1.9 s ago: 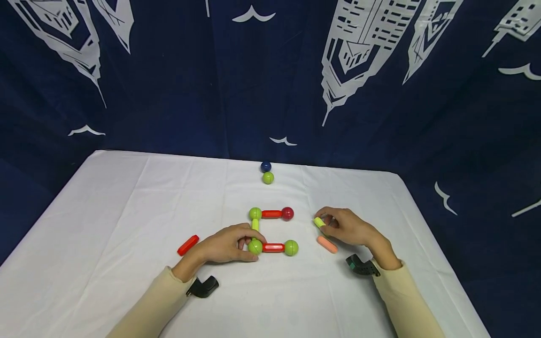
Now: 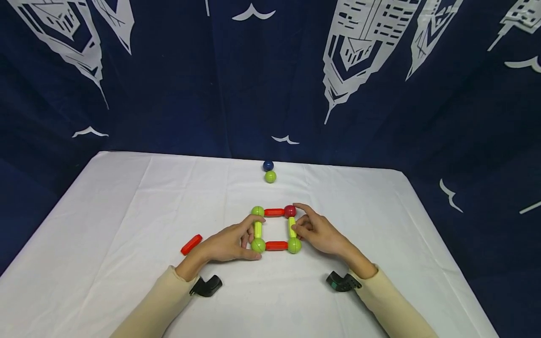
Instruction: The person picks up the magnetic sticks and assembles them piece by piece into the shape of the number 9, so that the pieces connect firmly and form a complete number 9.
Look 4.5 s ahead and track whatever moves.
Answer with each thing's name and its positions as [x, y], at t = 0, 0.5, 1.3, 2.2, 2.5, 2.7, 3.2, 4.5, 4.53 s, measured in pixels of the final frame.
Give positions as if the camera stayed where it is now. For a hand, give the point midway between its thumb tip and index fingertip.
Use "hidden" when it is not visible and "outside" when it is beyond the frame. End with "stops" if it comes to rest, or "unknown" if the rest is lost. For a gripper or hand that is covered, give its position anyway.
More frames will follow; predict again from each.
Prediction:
peach magnetic stick: [330, 243] [330, 243] [330, 243] [330, 243] [321, 252] [314, 260] [301, 264] stops
left hand: [270, 240] [270, 240] [270, 240] [269, 239] [269, 240] [270, 240] [269, 240] [276, 186] [276, 184]
right hand: [298, 217] [299, 219] [316, 221] [330, 243] [323, 250] [316, 255] [305, 252] [298, 247] [298, 247]

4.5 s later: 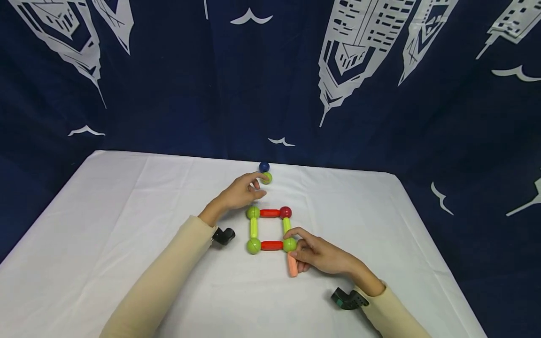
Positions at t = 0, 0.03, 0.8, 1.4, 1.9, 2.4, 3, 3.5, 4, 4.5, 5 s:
peach magnetic stick: [292, 264] [293, 264] [293, 264] [291, 265] [286, 255] [285, 254] [285, 255] [286, 254] stops
green magnetic ball: [266, 177] [266, 177] [262, 181] [269, 195] [275, 265] [282, 280] [282, 277] [286, 274] [289, 271] stops
magnetic stick and ball assembly: [271, 245] [271, 245] [271, 245] [271, 245] [267, 235] [267, 235] [267, 234] [267, 234] [270, 234] stops
left hand: [272, 187] [271, 185] [271, 183] [278, 198] [284, 268] [287, 285] [289, 276] [289, 274] [276, 253] [262, 224] [217, 223]
right hand: [293, 247] [293, 247] [293, 248] [288, 248] [285, 238] stops

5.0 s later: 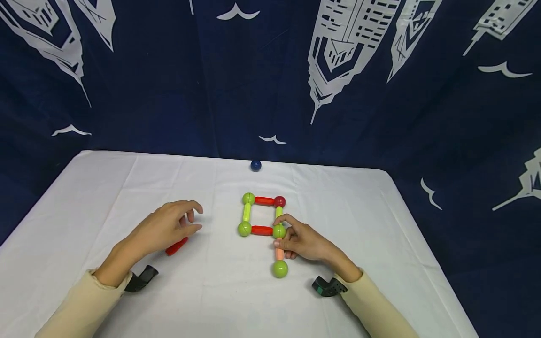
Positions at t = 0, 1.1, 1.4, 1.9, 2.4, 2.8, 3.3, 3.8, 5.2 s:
red magnetic stick: [178, 245] [233, 261] [253, 269] [262, 270] stops
blue magnetic ball: [255, 165] [255, 165] [255, 165] [255, 165] [255, 165] [255, 165] [255, 165] [255, 165] [238, 211]
left hand: [207, 223] [245, 261] [265, 270] [274, 271] [273, 269] [266, 252] [259, 170] [258, 164] [245, 214]

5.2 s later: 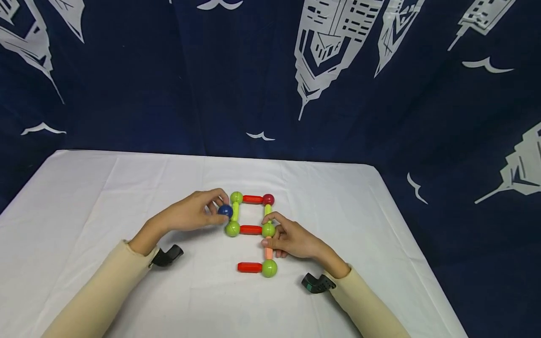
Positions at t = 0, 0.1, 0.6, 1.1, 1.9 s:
blue magnetic ball: [225, 211] [224, 227] [227, 264] [230, 267] [232, 270]
left hand: [233, 213] [232, 229] [234, 268] [242, 272] [244, 276]

